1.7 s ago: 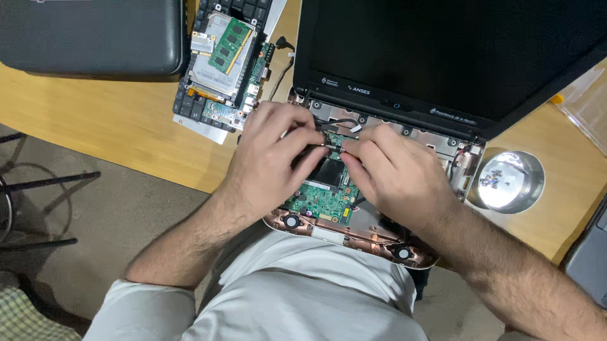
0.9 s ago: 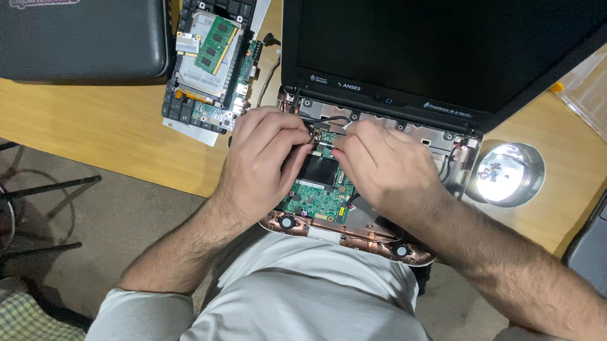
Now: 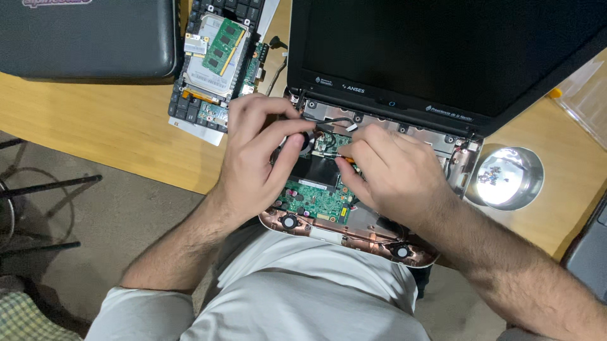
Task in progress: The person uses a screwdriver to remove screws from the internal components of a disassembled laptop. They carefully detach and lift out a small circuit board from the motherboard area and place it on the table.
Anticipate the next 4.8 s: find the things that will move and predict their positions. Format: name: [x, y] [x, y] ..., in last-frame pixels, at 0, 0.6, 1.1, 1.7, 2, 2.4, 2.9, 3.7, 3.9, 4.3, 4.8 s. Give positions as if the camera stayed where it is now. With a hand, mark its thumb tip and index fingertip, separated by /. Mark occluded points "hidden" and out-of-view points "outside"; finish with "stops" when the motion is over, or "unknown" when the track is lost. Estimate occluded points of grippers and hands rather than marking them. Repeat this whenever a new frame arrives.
orange-handled screwdriver: [349, 160] [351, 182] [354, 168] [375, 161] [370, 162] [356, 172] [310, 158] [306, 161] [306, 157] [281, 161] [285, 162]
left hand: [296, 131]/[311, 123] [295, 148]/[291, 138] [294, 146]/[292, 137] [245, 150]/[251, 148] [267, 174]/[263, 154] [274, 180]/[273, 166] [273, 186]/[281, 173] [271, 185]/[283, 172] stops
right hand: [340, 154]/[348, 150] [333, 177]/[321, 149] [341, 165]/[337, 136] [355, 169]/[378, 150] [362, 163]/[371, 155] [335, 177]/[340, 165] [299, 168]/[301, 139] [294, 168]/[295, 143] [294, 170]/[287, 156] [285, 171]/[281, 144] [301, 164]/[294, 146]

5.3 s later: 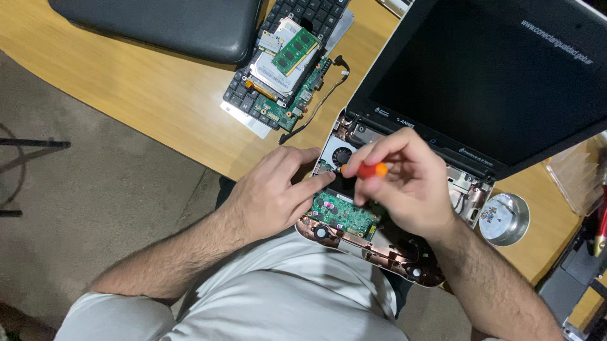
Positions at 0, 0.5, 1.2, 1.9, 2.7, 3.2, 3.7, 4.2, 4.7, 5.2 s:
orange-handled screwdriver: [364, 170] [365, 165] [351, 164] [359, 168] [358, 171] [360, 170] [356, 172] [352, 166] [351, 163] [350, 161]
right hand: [360, 182]/[372, 164] [362, 172]/[369, 156] [363, 167]/[336, 145] [363, 175]/[358, 162] [368, 187]/[373, 160] [352, 185]/[371, 162] [362, 180]/[344, 168] [365, 170]/[339, 154] [364, 164]/[338, 137] [363, 161]/[336, 138]

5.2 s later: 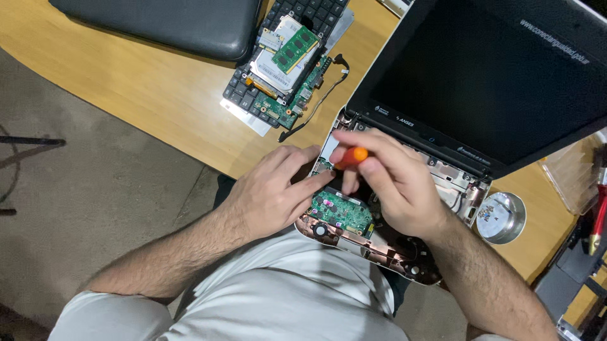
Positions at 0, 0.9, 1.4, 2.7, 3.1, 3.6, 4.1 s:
orange-handled screwdriver: [351, 158] [357, 159] [392, 139] [369, 123] [369, 120] [361, 117] [361, 119]
left hand: [312, 187]/[330, 171] [310, 189]/[333, 168] [321, 167]/[332, 153] [332, 171]/[341, 162] [333, 172]/[342, 163] [334, 172]/[341, 165] [333, 168]/[342, 159]
right hand: [364, 159]/[337, 135] [372, 163]/[336, 131] [386, 121]/[397, 117] [344, 127]/[361, 109] [345, 123]/[382, 76] [349, 122]/[361, 99] [361, 119]/[355, 97]

